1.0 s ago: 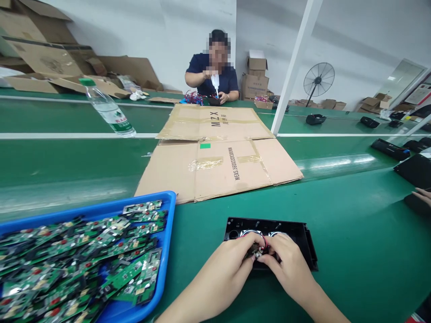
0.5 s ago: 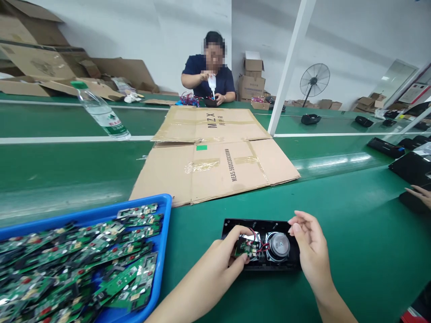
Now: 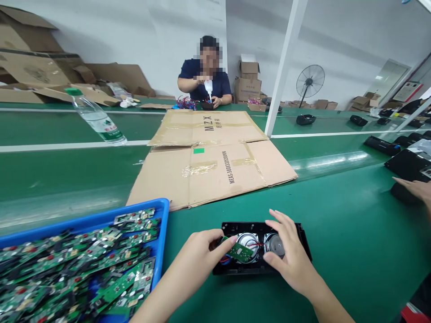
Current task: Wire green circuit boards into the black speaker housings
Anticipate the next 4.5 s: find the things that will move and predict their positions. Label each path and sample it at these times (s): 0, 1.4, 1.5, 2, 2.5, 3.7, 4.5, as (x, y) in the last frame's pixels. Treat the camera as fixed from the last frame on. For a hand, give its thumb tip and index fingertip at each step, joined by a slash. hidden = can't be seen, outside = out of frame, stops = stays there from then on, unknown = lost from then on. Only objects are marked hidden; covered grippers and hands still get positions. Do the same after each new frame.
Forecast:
black speaker housing: (263, 248) (353, 219) stops
green circuit board: (238, 250) hidden hidden (341, 185) stops
green circuit board: hidden hidden (141, 255) (227, 235) (229, 232) (227, 231) (219, 231)
left hand: (238, 235)/(221, 256) (144, 257)/(144, 260) (147, 250)/(149, 255) (224, 221)/(222, 226) (226, 216)/(223, 224) (226, 218)/(225, 214) (214, 213)/(218, 216)
right hand: (264, 254)/(265, 223) (303, 200)/(309, 187) (281, 207)/(285, 195) (239, 239)/(236, 231) (242, 245)/(235, 233) stops

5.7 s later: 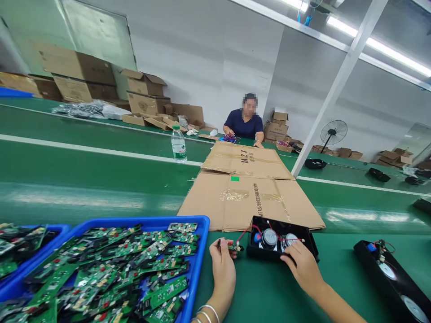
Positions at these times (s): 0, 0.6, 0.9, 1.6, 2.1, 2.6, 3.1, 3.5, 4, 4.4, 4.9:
green circuit board: (233, 249) (238, 251) (240, 252) (245, 249) (258, 257) (265, 254) (269, 258) (271, 262) (270, 265) (279, 318) (281, 276)
black speaker housing: (282, 241) (303, 287) (305, 286) (305, 286) (305, 286) (305, 286) (305, 286) (305, 286) (305, 286) (298, 281) (298, 279)
left hand: (223, 238)/(226, 241) (230, 237)/(233, 241) (233, 236)/(236, 240) (236, 232)/(242, 230) (256, 239)/(263, 236) (269, 254)/(273, 243) (276, 267)/(281, 251) (280, 271)/(287, 252) (273, 275)/(282, 268) outside (285, 281)/(287, 270)
right hand: (284, 253)/(286, 257) (272, 295)/(259, 289) (238, 300)/(240, 303) (289, 238)/(285, 243) (275, 250)/(269, 253) (269, 261)/(267, 275) (271, 259)/(271, 274) (271, 260)/(269, 273) (278, 270)/(271, 271) (330, 267)/(327, 273) (312, 278)/(303, 278)

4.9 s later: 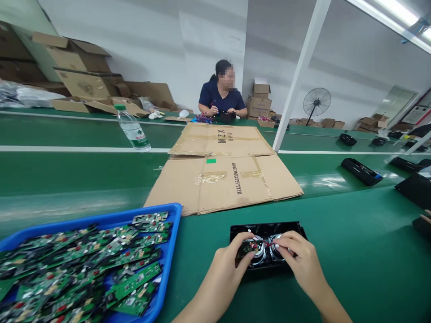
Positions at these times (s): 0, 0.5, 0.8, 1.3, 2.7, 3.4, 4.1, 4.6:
green circuit board: (250, 248) (254, 251) (254, 248) (258, 251) (249, 254) (255, 254) (256, 261) (254, 258)
left hand: (253, 251)/(257, 240) (255, 254)/(261, 243) (252, 253)/(259, 241) (254, 258)/(263, 246) (252, 258)/(258, 250) (259, 259)/(261, 242) (260, 265)/(269, 251) (258, 263)/(265, 250)
right hand: (279, 243)/(272, 244) (268, 250)/(261, 252) (271, 250)/(262, 247) (267, 252)/(260, 255) (264, 248)/(258, 234) (268, 251)/(266, 259) (265, 255)/(261, 245) (262, 257)/(259, 253)

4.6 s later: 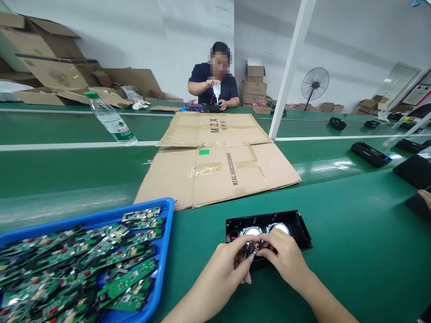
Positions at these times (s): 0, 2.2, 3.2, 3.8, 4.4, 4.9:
green circuit board: (251, 249) hidden (349, 189) stops
green circuit board: hidden (137, 227) (234, 223) (229, 225) (228, 225) (218, 222)
left hand: (254, 255)/(261, 241) (145, 228)/(145, 226) (228, 220)/(228, 221) (226, 219)/(223, 224) (226, 218)/(223, 223) (213, 215)/(214, 222)

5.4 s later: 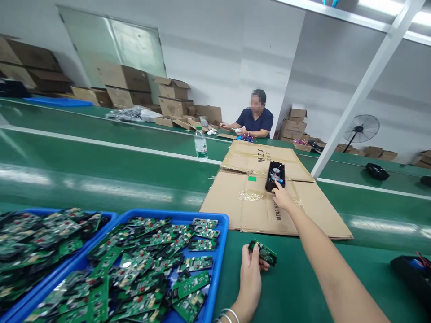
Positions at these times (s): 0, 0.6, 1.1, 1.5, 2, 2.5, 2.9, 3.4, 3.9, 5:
green circuit board: (263, 252) (251, 244) (254, 241) (256, 239) (276, 262) (289, 264) (284, 249) (294, 262) (304, 261) (295, 274)
black speaker housing: (275, 177) (281, 235) (303, 273) (312, 291) stops
left hand: (257, 241)/(258, 249) (243, 239)/(247, 246) unknown
right hand: (270, 195)/(270, 191) (307, 231)/(292, 229) (305, 300)/(313, 293) (289, 291)/(288, 273) (296, 260)/(295, 258) (299, 272)/(300, 291) (303, 264)/(295, 271) (303, 268)/(300, 287) (307, 268)/(298, 281) outside/(325, 322)

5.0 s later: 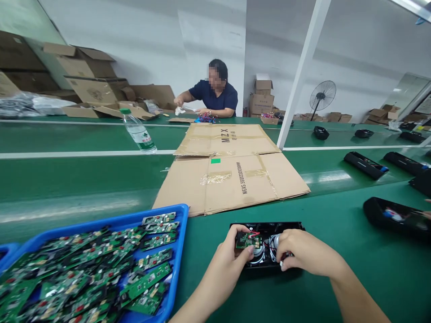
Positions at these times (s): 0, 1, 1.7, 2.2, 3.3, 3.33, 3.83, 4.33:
right hand: (282, 268)/(278, 267) (259, 244)/(262, 252) (258, 246)/(261, 247) (256, 243)/(252, 241) (262, 242)/(261, 256) (262, 243)/(260, 256) (257, 242)/(253, 241) (280, 241)/(270, 219)

